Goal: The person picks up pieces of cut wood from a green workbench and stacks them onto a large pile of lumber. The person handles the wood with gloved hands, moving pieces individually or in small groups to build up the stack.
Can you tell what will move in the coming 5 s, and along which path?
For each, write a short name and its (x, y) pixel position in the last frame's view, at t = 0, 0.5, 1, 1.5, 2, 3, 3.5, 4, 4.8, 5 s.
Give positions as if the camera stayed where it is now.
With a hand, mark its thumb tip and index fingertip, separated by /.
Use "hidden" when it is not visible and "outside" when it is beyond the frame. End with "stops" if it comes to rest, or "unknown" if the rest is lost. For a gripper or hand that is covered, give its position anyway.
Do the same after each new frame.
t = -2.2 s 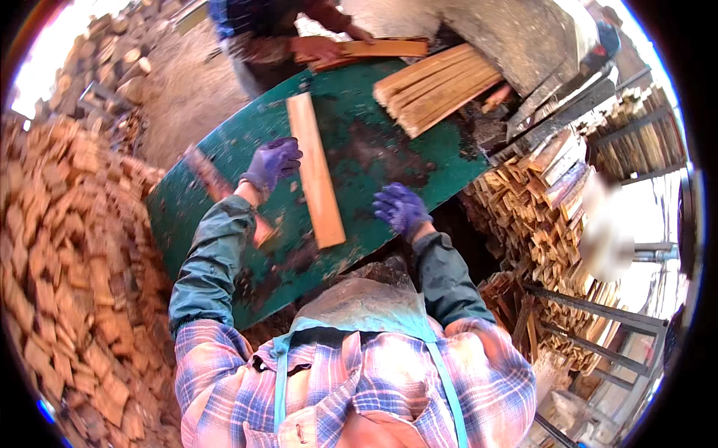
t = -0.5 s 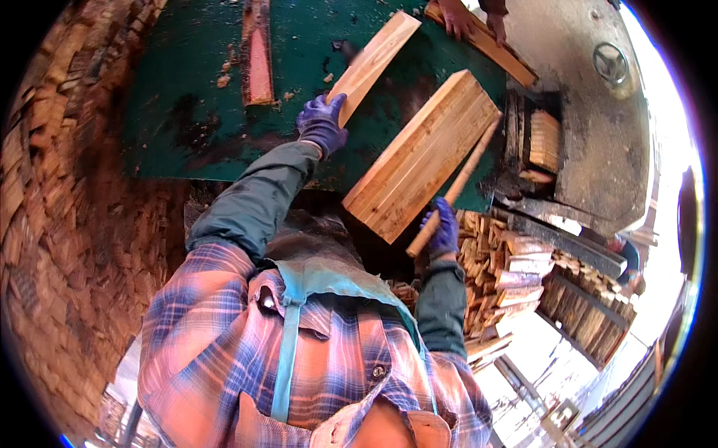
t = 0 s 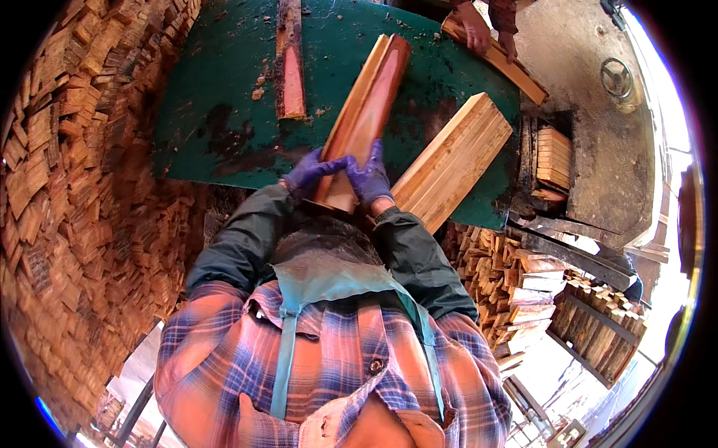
pale wooden plank: (350, 112) (326, 116) stops
bundle of sawn slats: (454, 162) (462, 172) (487, 176) hidden hidden hidden hidden hidden hidden hidden
reddish edge slab: (370, 121) (349, 123) stops
bundle of sawn slats: (553, 157) (553, 157) (553, 157) (553, 157) (553, 157) (553, 157) (517, 150) (426, 164) (425, 155) (418, 165)
left hand: (342, 161)/(346, 149) (393, 223)/(385, 193) (433, 181)/(415, 145) (182, 99)/(160, 6) unknown
right hand: (353, 156)/(378, 145) (432, 219)/(431, 212) (477, 180)/(446, 161) outside unknown

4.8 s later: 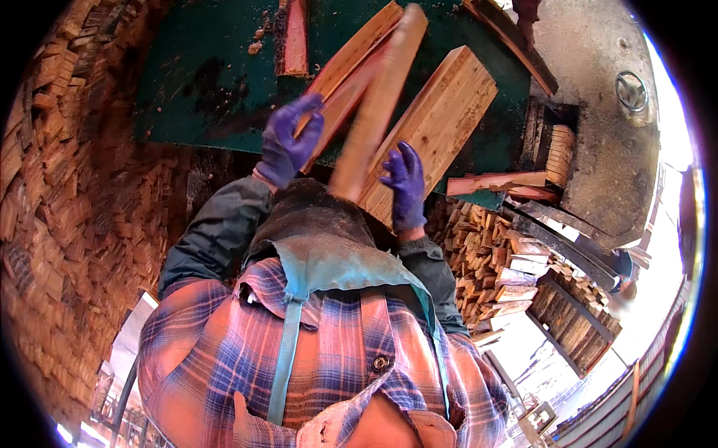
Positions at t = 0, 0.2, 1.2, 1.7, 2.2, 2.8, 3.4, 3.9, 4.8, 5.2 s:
bundle of sawn slats: (438, 129) (425, 137) (429, 137) (441, 76) hidden hidden hidden hidden hidden hidden
red-edged wooden plank: (379, 101) (492, 89) stops
bundle of rough slats: (560, 155) (560, 155) (560, 155) (560, 155) (560, 155) (560, 155) (560, 155) (560, 155) (543, 152) (488, 174)
long wooden offcut: hidden hidden hidden hidden hidden hidden (523, 157) (488, 217) hidden hidden
left hand: (328, 123)/(322, 102) (368, 199)/(357, 167) (396, 193)/(375, 161) (410, 153)/(382, 87) unknown
right hand: (398, 159)/(404, 147) (435, 191)/(432, 187) (412, 189)/(415, 177) (435, 139)/(406, 121) unknown

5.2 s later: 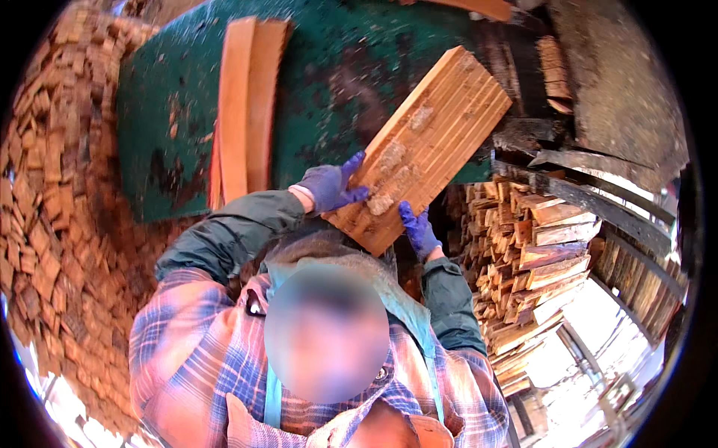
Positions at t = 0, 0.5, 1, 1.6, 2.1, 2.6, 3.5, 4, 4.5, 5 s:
bundle of rough slats: (421, 148) (375, 179) (119, 203) hidden hidden hidden hidden hidden hidden hidden
bundle of sawn slats: (553, 67) (553, 67) (553, 67) (553, 67) (553, 67) (553, 67) (553, 67) (517, 58) (494, 73) (378, 117)
bark-backed offcut: hidden hidden hidden hidden (546, 157) (546, 114) (460, 150) outside outside hidden
left hand: (366, 195)/(357, 156) (353, 224)/(344, 165) (205, 248)/(141, 180) unknown
right hand: (400, 205)/(416, 195) (407, 211)/(400, 201) (279, 160)/(269, 128) unknown

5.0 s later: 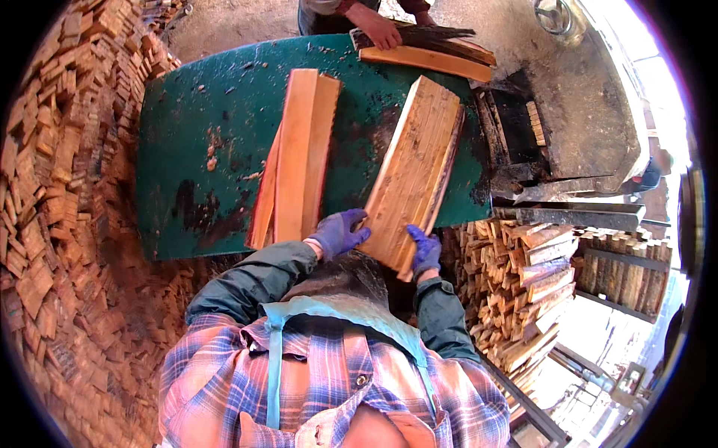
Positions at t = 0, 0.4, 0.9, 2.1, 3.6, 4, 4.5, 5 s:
pale wooden plank: (266, 190) (275, 163) (289, 179) (288, 200) (264, 431) hidden hidden hidden
smooth orange plank: (294, 157) (300, 167) (312, 183) (308, 211) (255, 439) hidden hidden hidden
bark-edged strip: (438, 190) (367, 165) (338, 176) (333, 218) (248, 445) hidden hidden hidden
left hand: (366, 228)/(357, 208) (284, 191)/(264, 171) (293, 230)/(279, 216) (279, 266)/(289, 265) (243, 420)/(244, 417) (306, 346)/(314, 341) (301, 309)/(308, 302) (381, 243)/(375, 214)
right hand: (407, 228)/(415, 226) (340, 226)/(376, 219) (330, 239)/(347, 230) (319, 260)/(314, 256) (237, 429)/(233, 430) (269, 353)/(268, 357) (289, 369)/(284, 372) (423, 246)/(415, 235)

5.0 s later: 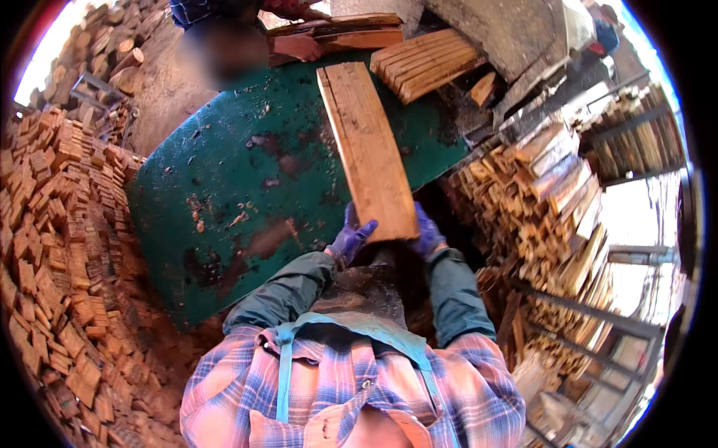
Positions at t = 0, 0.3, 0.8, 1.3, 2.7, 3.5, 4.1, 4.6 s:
bundle of sawn slats: (368, 151) (360, 150) (175, 103) hidden hidden hidden hidden hidden
bundle of sawn slats: (426, 64) (426, 64) (426, 64) (426, 64) (387, 107) (366, 161) (377, 182) (379, 177)
red-brown edge strip: hidden hidden hidden hidden (401, 116) (442, 191) (488, 352) (495, 355)
left hand: (370, 228)/(356, 207) (370, 212)/(342, 196) (298, 255)/(212, 223) unknown
right hand: (414, 212)/(405, 208) (374, 198)/(359, 201) (270, 157)/(256, 171) unknown

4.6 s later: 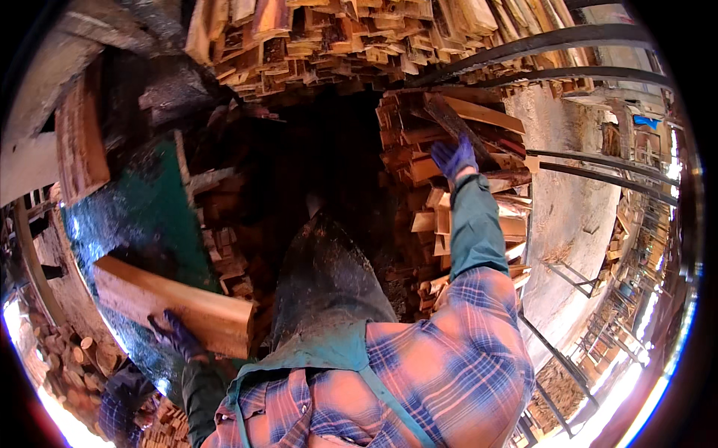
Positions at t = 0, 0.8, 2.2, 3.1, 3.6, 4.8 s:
bundle of sawn slats: (174, 305) (182, 340) (165, 347) outside hidden hidden
red-brown edge strip: (488, 215) (507, 206) hidden hidden hidden hidden
dark bark slab: (458, 129) (453, 195) (135, 357) stops
wide bundle of slats: (81, 134) (81, 134) (81, 134) (81, 134) (81, 134) (131, 276)
thin bark strip: hidden hidden (60, 306) (60, 306) (60, 306) (98, 313)
left hand: (170, 310)/(150, 313) (164, 303)/(147, 305) (212, 321)/(204, 319) outside (223, 399)/(219, 394) (159, 319)/(148, 314)
right hand: (463, 135)/(448, 140) (406, 243)/(410, 231) (165, 288)/(167, 275) unknown

